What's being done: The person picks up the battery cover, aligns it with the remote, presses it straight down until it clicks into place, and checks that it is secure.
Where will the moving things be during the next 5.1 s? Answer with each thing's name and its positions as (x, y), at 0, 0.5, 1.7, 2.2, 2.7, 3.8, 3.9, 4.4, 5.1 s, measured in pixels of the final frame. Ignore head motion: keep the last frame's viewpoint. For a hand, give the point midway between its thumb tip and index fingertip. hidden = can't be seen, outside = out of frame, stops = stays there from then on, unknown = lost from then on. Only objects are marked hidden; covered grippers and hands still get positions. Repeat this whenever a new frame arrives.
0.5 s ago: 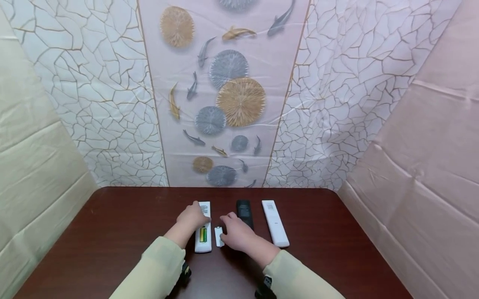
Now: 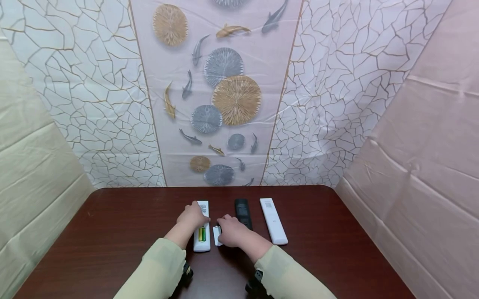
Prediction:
white remote control: (202, 226) (202, 225) (202, 220) (203, 219) (206, 216) (208, 214) stops
white battery cover: (218, 236) (217, 236) (214, 232) (214, 223) (208, 224) stops
left hand: (207, 211) (207, 209) (204, 207) (203, 204) (205, 202) (206, 200) (206, 199) stops
right hand: (223, 229) (223, 231) (219, 226) (220, 217) (214, 216) (215, 213) (216, 211) (218, 207) (218, 206)

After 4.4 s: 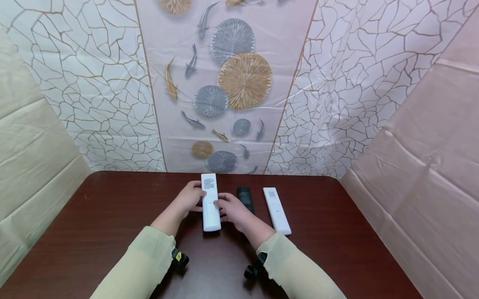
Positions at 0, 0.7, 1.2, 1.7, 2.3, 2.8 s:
white remote control: (210, 202) (211, 201) (213, 201) (214, 202) (210, 208) (210, 213)
white battery cover: (211, 212) (212, 211) (214, 211) (215, 212) (211, 218) (211, 223)
left hand: (209, 186) (210, 185) (213, 184) (213, 185) (210, 191) (210, 197)
right hand: (220, 197) (221, 196) (223, 195) (224, 197) (226, 203) (237, 212)

